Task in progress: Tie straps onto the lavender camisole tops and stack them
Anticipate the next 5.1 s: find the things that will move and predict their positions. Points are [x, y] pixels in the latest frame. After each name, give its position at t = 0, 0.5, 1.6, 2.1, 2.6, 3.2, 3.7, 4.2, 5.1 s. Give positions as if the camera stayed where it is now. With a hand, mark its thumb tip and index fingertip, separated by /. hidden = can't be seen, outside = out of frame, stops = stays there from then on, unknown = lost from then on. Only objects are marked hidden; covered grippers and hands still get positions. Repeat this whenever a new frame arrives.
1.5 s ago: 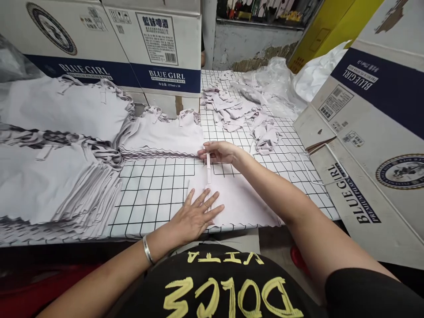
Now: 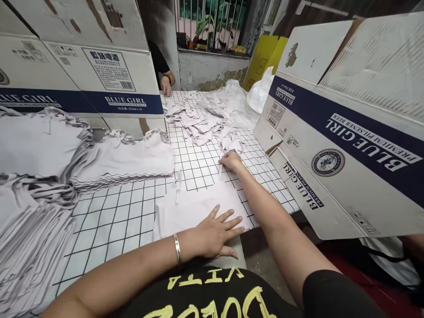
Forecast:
lavender camisole top with straps: [196, 208] [200, 211] [202, 220] [203, 219] [201, 220] [200, 220] [200, 218] [209, 228] [131, 156]
left hand: [241, 258]/[247, 228] [232, 194]/[243, 203] [219, 198]/[211, 197] [218, 203]/[213, 205] [217, 203]/[211, 207] [216, 202]/[212, 207] [169, 219]/[158, 216] [115, 215]/[110, 205] unknown
right hand: [218, 161]/[224, 159] [234, 143]/[238, 143] [235, 203]/[233, 200] [223, 197]/[221, 195] [224, 201]/[219, 200] [218, 202]/[219, 199] [238, 204]/[247, 204] [268, 191]/[267, 183] [163, 156]/[166, 157]

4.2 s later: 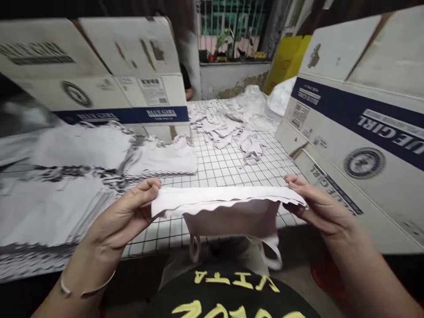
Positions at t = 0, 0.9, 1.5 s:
lavender camisole top with straps: [229, 210] [163, 155] [170, 156]
right hand: [285, 185]/[285, 180] [187, 157]/[190, 157] [217, 148]/[220, 144]

